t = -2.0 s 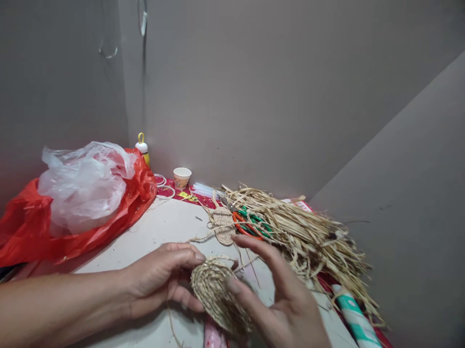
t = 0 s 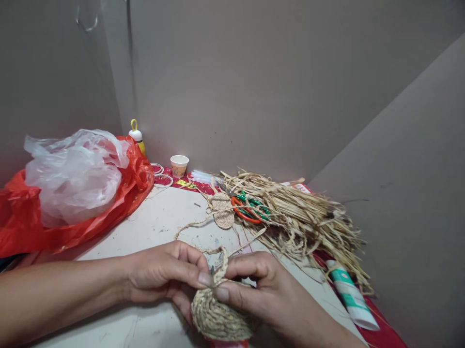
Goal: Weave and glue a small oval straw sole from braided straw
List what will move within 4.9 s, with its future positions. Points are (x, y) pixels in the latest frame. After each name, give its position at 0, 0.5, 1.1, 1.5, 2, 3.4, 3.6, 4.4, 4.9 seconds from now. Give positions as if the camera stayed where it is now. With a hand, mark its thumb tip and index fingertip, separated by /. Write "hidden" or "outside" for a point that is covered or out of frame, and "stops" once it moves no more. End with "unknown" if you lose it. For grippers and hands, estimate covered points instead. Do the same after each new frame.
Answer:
oval braided straw sole: (218, 313) (215, 314) (208, 313) (209, 307) (203, 312) (199, 262) (195, 262) (188, 259) (197, 276)
left hand: (212, 284)/(205, 285) (208, 289)/(204, 285) (199, 282)/(204, 287) (205, 278)/(203, 285) (198, 279)/(205, 289) (205, 252)/(211, 247) (206, 248)/(214, 243) (205, 246)/(203, 240) (190, 279)/(200, 282)
right hand: (210, 297)/(215, 308) (208, 294)/(216, 313) (209, 300)/(210, 309) (212, 294)/(211, 308) (203, 297)/(202, 308) (233, 238)/(226, 233) (228, 241)/(227, 239) (219, 251)/(218, 251) (228, 237)/(215, 255)

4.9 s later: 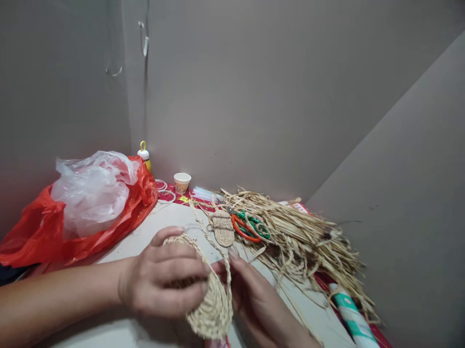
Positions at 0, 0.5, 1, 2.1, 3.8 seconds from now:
oval braided straw sole: (200, 288) (216, 242) (197, 257) (188, 281) (190, 347)
left hand: (193, 292)/(202, 293) (195, 265)/(206, 225) (210, 262)/(214, 248) (194, 285)/(219, 271) outside
right hand: (228, 252)/(216, 269) (226, 254)/(228, 250) (213, 261)/(216, 258) (219, 246)/(219, 229) (163, 144)/(166, 148)

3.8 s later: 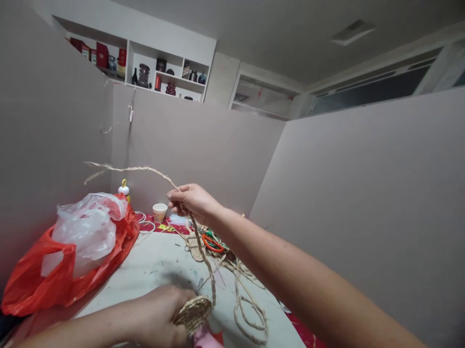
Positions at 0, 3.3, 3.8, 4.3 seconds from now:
oval braided straw sole: (193, 313) (170, 255) (171, 259) (161, 268)
left hand: (184, 334)/(197, 329) (179, 248)/(178, 250) (180, 252)/(178, 254) (170, 246)/(167, 247)

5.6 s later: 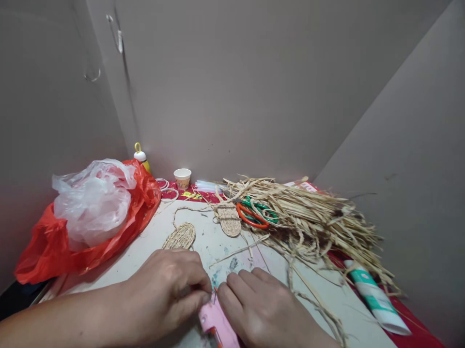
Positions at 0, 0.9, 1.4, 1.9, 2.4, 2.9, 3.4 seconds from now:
oval braided straw sole: (179, 240) (182, 246) (200, 256) (218, 239) (183, 245) (196, 259) (180, 275)
pink hot glue gun: (217, 324) (242, 261) (264, 237) (259, 240) (263, 239) (256, 252) (264, 245)
left hand: (208, 295)/(212, 304) (181, 254)/(171, 241) (202, 251)/(202, 229) (191, 224)/(202, 208) (187, 223)/(189, 227) (204, 259)/(207, 264) (197, 242)/(195, 247)
right hand: (231, 294)/(230, 310) (233, 265)/(246, 279) (236, 242)/(233, 239) (236, 242)/(239, 241) (236, 240)/(236, 245) (223, 266)/(222, 259) (234, 261)/(229, 265)

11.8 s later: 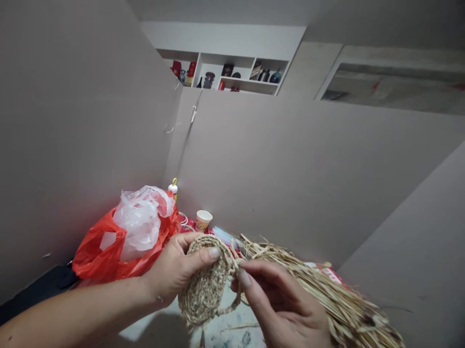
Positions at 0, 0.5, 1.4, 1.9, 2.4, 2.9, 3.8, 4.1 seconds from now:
oval braided straw sole: (203, 280) (207, 287) (208, 290) (208, 288) (208, 287) (205, 286) (204, 283) (202, 282)
left hand: (221, 251)/(226, 257) (224, 258)/(223, 268) (221, 255)/(217, 265) (220, 252)/(218, 261) (217, 250)/(216, 260) (215, 251)/(214, 260) (212, 246)/(210, 253) (210, 243)/(208, 251)
right hand: (241, 277)/(240, 273) (238, 286)/(238, 287) (232, 289)/(233, 282) (232, 293)/(231, 278) (233, 295)/(232, 288) (230, 298)/(225, 289) (218, 308)/(225, 274) (218, 304)/(222, 273)

